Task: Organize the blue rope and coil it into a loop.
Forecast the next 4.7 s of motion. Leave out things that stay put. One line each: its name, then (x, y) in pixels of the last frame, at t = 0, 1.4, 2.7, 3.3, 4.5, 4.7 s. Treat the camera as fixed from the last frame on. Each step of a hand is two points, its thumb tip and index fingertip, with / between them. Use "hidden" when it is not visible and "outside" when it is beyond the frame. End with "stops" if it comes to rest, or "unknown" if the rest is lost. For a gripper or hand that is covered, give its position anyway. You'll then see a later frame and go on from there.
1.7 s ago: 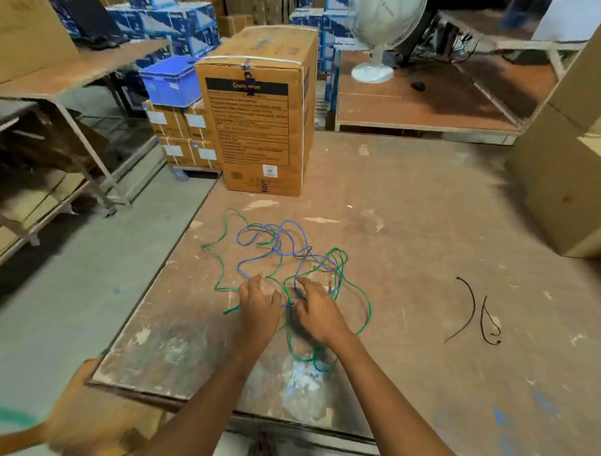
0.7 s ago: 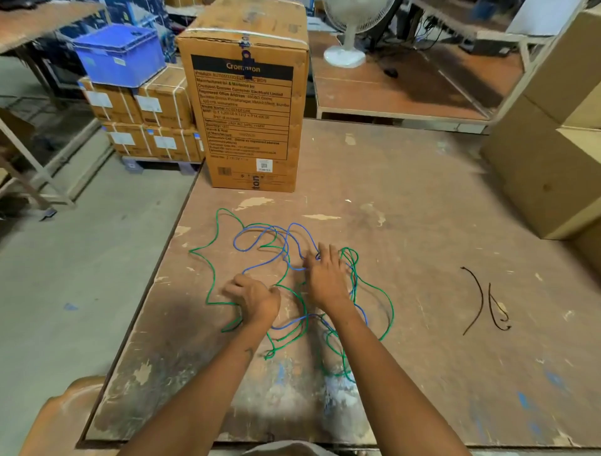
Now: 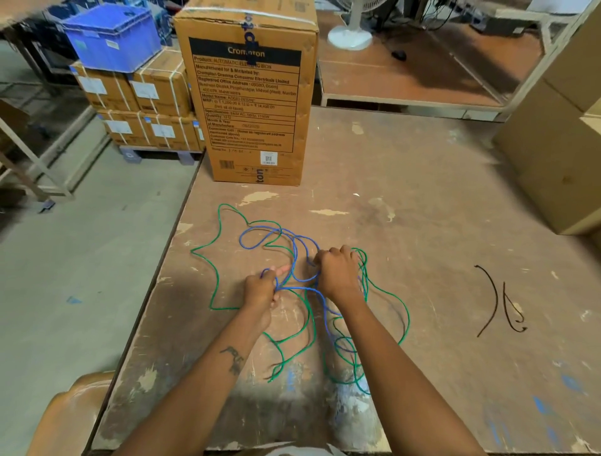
blue rope: (296, 268) (359, 274) (457, 406) (423, 435) (487, 455) (456, 416)
left hand: (274, 270)/(284, 274) (356, 256)/(375, 250) (472, 379)/(477, 362) (452, 415)/outside outside/(470, 394) (453, 378)/(452, 366)
right hand: (321, 264)/(318, 261) (385, 256)/(378, 254) (506, 354)/(497, 382) (427, 332)/(412, 337) (490, 318)/(453, 332) (457, 325)/(448, 332)

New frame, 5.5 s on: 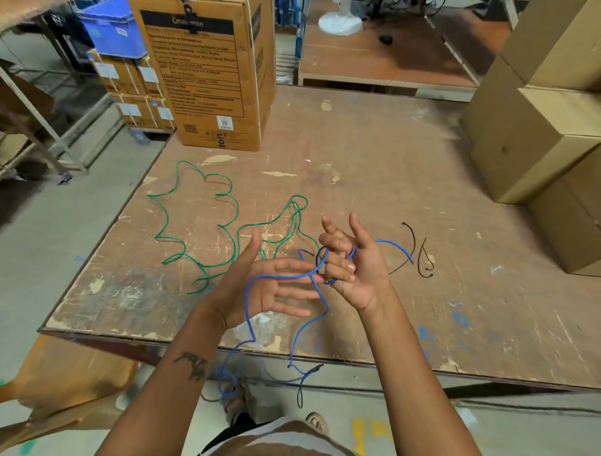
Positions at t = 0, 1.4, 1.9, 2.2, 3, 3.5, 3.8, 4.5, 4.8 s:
blue rope: (296, 301) (316, 290) (300, 243) (289, 195) (283, 208) (289, 183) (281, 186) (293, 194) (300, 195)
left hand: (262, 230)/(314, 271) (286, 208)/(307, 173) (256, 164)/(266, 179) (244, 149)/(263, 158) (261, 128)/(282, 133) (283, 175)/(302, 188) (272, 173)/(295, 182) (294, 190)/(308, 188) (294, 180)/(314, 194)
right hand: (341, 218)/(313, 223) (296, 213)/(291, 225) (307, 203)/(296, 201) (299, 212)/(289, 207) (298, 242)/(287, 235) (311, 156)/(311, 156) (298, 181)/(293, 186) (307, 197)/(296, 205) (315, 179)/(310, 178)

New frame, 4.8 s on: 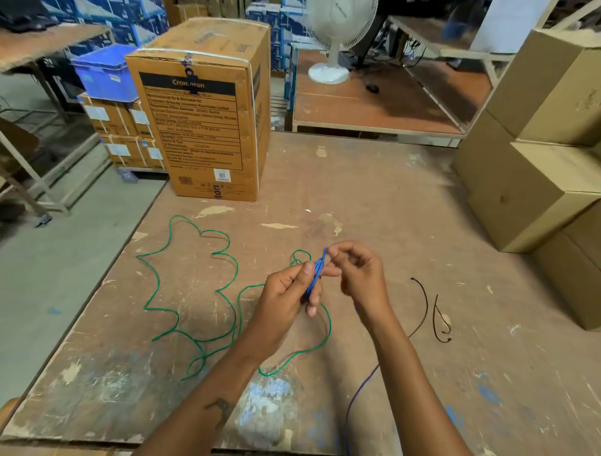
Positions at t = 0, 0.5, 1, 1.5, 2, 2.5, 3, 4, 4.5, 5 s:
blue rope: (316, 275) (310, 264) (323, 262) (302, 252) (319, 257) (322, 279) (320, 260) (300, 252) (324, 287) (320, 266)
left hand: (312, 263)/(333, 275) (313, 263)/(322, 258) (315, 253)/(342, 260) (299, 252)/(309, 261) (310, 246)/(334, 258) (318, 272)/(333, 285) (315, 258)/(333, 252) (292, 243)/(314, 237) (316, 278)/(340, 282) (314, 253)/(341, 254)
right hand: (329, 252)/(326, 254) (321, 327)/(311, 323) (327, 251)/(318, 252) (326, 296)/(310, 297) (312, 278)/(303, 288) (357, 255)/(346, 264) (305, 315)/(293, 326) (303, 320)/(288, 316) (350, 251)/(342, 259) (318, 310)/(308, 316)

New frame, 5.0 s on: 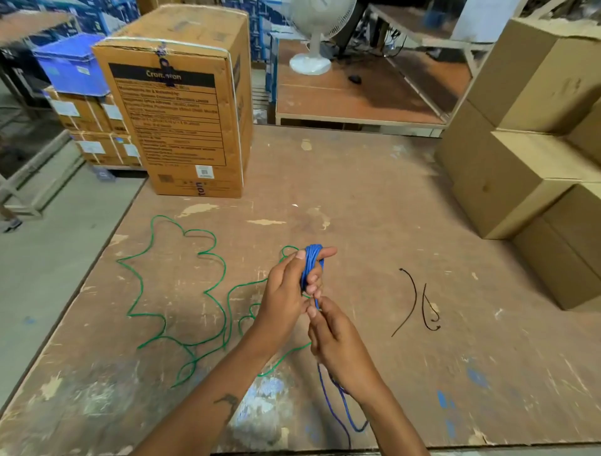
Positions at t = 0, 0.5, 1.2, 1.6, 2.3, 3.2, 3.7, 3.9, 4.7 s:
blue rope: (311, 262) (321, 255) (326, 303) (319, 297) (289, 262) (278, 245) (287, 247) (288, 242) (284, 224)
left hand: (304, 250)/(331, 249) (318, 256)/(337, 251) (320, 295)/(338, 308) (310, 278)/(326, 308) (272, 242)/(297, 245) (266, 227)/(285, 228) (271, 227)/(293, 225) (272, 218)/(295, 219) (268, 200)/(289, 203)
right hand: (310, 307)/(300, 315) (315, 328)/(317, 343) (344, 292)/(346, 292) (347, 298)/(335, 299) (333, 311)/(322, 316) (349, 292)/(333, 302) (377, 292)/(379, 265) (356, 306)/(344, 292) (324, 299)/(321, 298)

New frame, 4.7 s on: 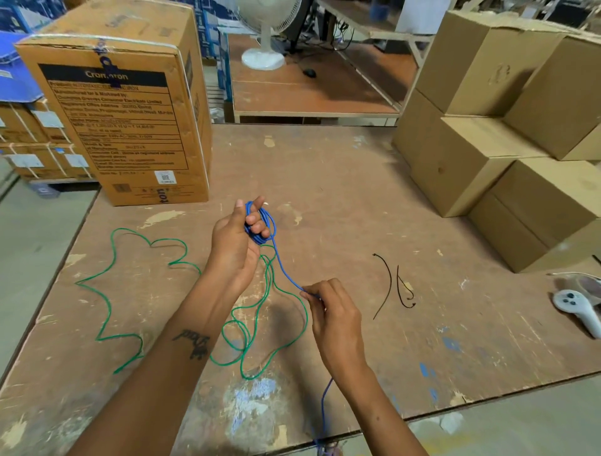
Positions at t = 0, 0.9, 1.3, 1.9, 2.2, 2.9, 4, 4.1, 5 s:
blue rope: (260, 224) (297, 274) (282, 240) (306, 266) (295, 266) (307, 274) (321, 296) (316, 292) (315, 266)
left hand: (241, 201)/(263, 202) (294, 271)/(315, 288) (270, 225)/(296, 226) (299, 259)/(308, 282) (285, 244)/(312, 270) (299, 264)/(322, 284) (316, 274)/(333, 290) (310, 274)/(333, 288) (285, 240)/(305, 267)
right hand: (308, 293)/(305, 293) (328, 218)/(316, 229) (294, 297)/(277, 295) (323, 239)/(317, 249) (305, 267)/(296, 262) (320, 235)/(322, 241) (328, 266)/(332, 269) (332, 261)/(331, 266) (337, 268)/(314, 277)

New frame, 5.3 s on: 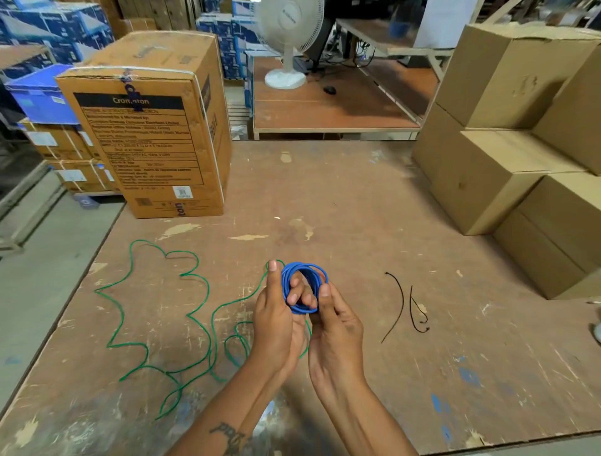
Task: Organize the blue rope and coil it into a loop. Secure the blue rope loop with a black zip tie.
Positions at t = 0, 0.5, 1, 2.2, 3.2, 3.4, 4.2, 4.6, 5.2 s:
blue rope: (304, 287) (296, 289) (319, 306) (377, 302) (401, 307) (401, 305) (403, 296) (396, 302) (359, 307)
black zip tie: (410, 310) (410, 310) (410, 310) (410, 310) (415, 305) (408, 309) (414, 268) (419, 296) (357, 310)
left hand: (274, 262)/(297, 289) (262, 273)/(293, 277) (317, 269)/(324, 298) (364, 271)/(375, 300) (398, 286)/(394, 304) (393, 286)/(394, 301) (391, 276)/(397, 292) (378, 284)/(388, 301) (345, 288)/(356, 298)
right hand: (322, 287)/(304, 293) (311, 289)/(315, 277) (326, 292)/(327, 281) (392, 296)/(397, 264) (428, 309)/(420, 306) (419, 324)/(417, 322) (429, 293)/(424, 284) (412, 307)/(411, 306) (374, 310)/(368, 310)

